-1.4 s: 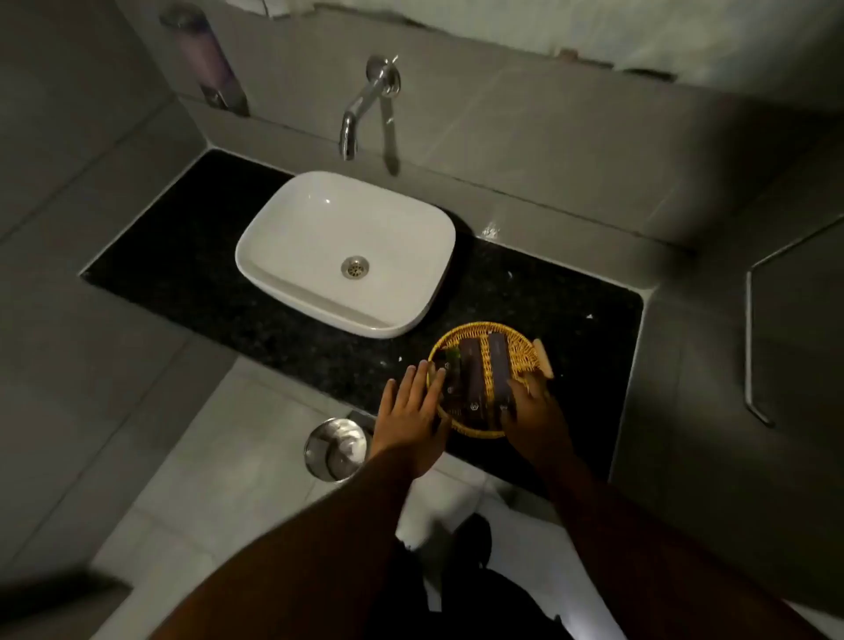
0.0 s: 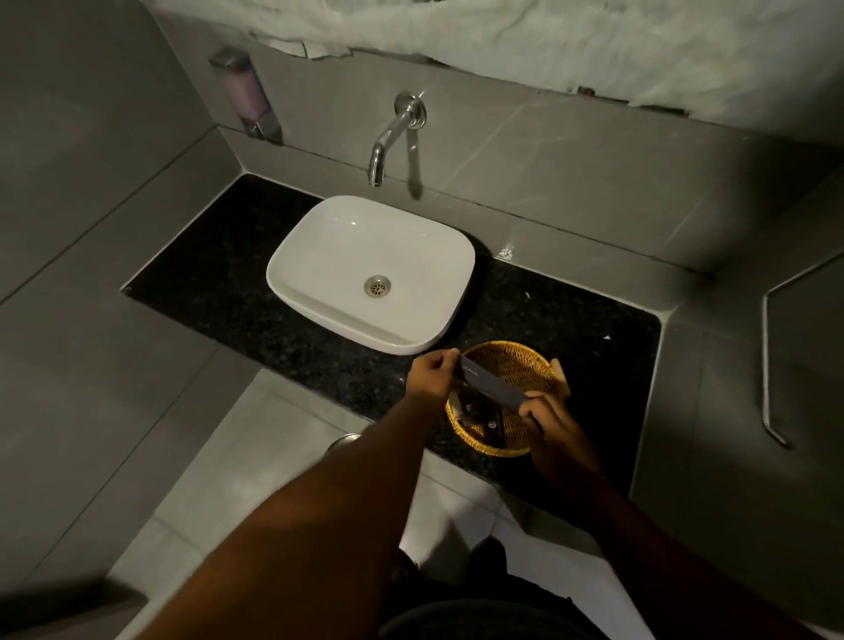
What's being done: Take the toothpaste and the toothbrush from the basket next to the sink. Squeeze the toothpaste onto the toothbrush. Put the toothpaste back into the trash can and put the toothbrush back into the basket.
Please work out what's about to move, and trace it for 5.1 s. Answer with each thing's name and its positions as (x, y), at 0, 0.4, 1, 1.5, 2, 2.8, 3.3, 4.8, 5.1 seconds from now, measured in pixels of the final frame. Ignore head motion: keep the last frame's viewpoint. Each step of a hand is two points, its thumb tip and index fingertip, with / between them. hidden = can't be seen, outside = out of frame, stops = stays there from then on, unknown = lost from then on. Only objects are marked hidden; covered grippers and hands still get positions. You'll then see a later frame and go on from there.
long dark cardboard toothbrush box: (493, 385) (474, 388) (461, 378) (478, 367) (476, 412) (400, 362) (402, 365) (341, 463) (320, 466)
white toothbrush: hidden hidden hidden hidden hidden hidden hidden (431, 417) (407, 422)
left hand: (452, 352)/(460, 364) (416, 363)/(428, 364) (430, 348)/(450, 373) (473, 383)/(475, 380) (467, 428)/(465, 402) (445, 417)/(441, 388) (451, 416)/(440, 397) (347, 475)/(339, 470) (323, 472)/(318, 475)
right hand: (527, 417)/(520, 415) (515, 416)/(503, 402) (479, 418)/(476, 387) (511, 334)/(491, 347) (484, 402)/(473, 405) (457, 418)/(441, 451) (441, 426)/(435, 450) (433, 416)/(455, 445) (404, 437)/(432, 450)

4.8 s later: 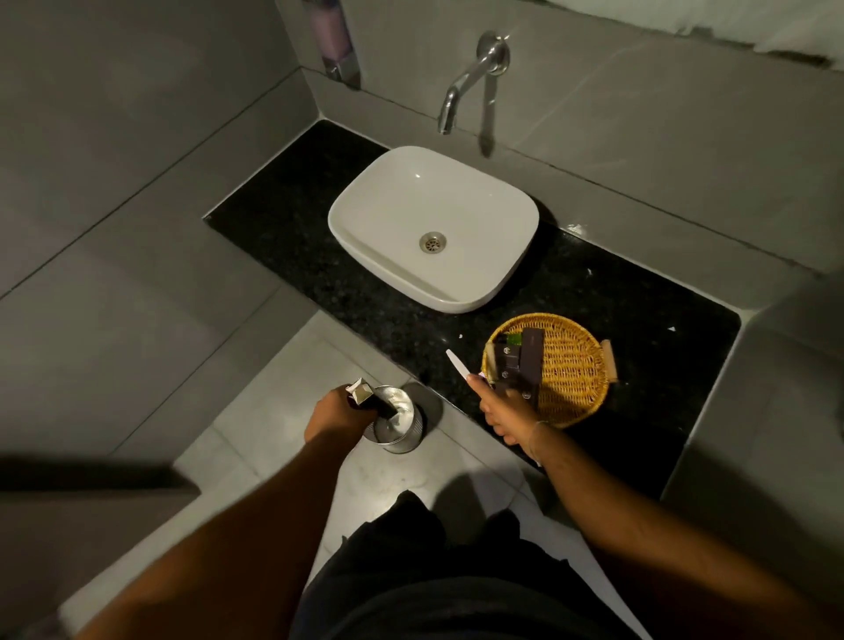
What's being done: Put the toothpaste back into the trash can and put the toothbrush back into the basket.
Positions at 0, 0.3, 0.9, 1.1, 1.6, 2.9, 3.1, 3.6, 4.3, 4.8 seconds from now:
long dark cardboard toothbrush box: (372, 400) (353, 401) (346, 382) (347, 380) (353, 357) hidden hidden hidden hidden hidden
white toothbrush: (464, 372) (440, 375) (408, 361) (410, 361) (471, 369) (552, 353) (556, 363) (551, 359) (559, 348) (562, 372)
small toothpaste tube: hidden (457, 382) (417, 367) (420, 367) hidden (609, 381) (609, 389) (577, 380) stops
left hand: (376, 412)/(370, 406) (355, 407)/(351, 409) (354, 380)/(349, 381) (344, 381)/(343, 379) (444, 329)/(458, 313) (530, 358)/(535, 371) (533, 361)/(538, 375) (530, 354)/(536, 367) (548, 358)/(551, 368) (559, 376)/(557, 381)
right hand: (466, 372)/(484, 404) (435, 388)/(460, 406) (400, 375)/(418, 390) (405, 378)/(421, 390) (458, 365)/(470, 386) (600, 374)/(589, 383) (592, 378)/(589, 378) (574, 384)/(578, 386) (583, 377)/(581, 391) (580, 376)/(583, 398)

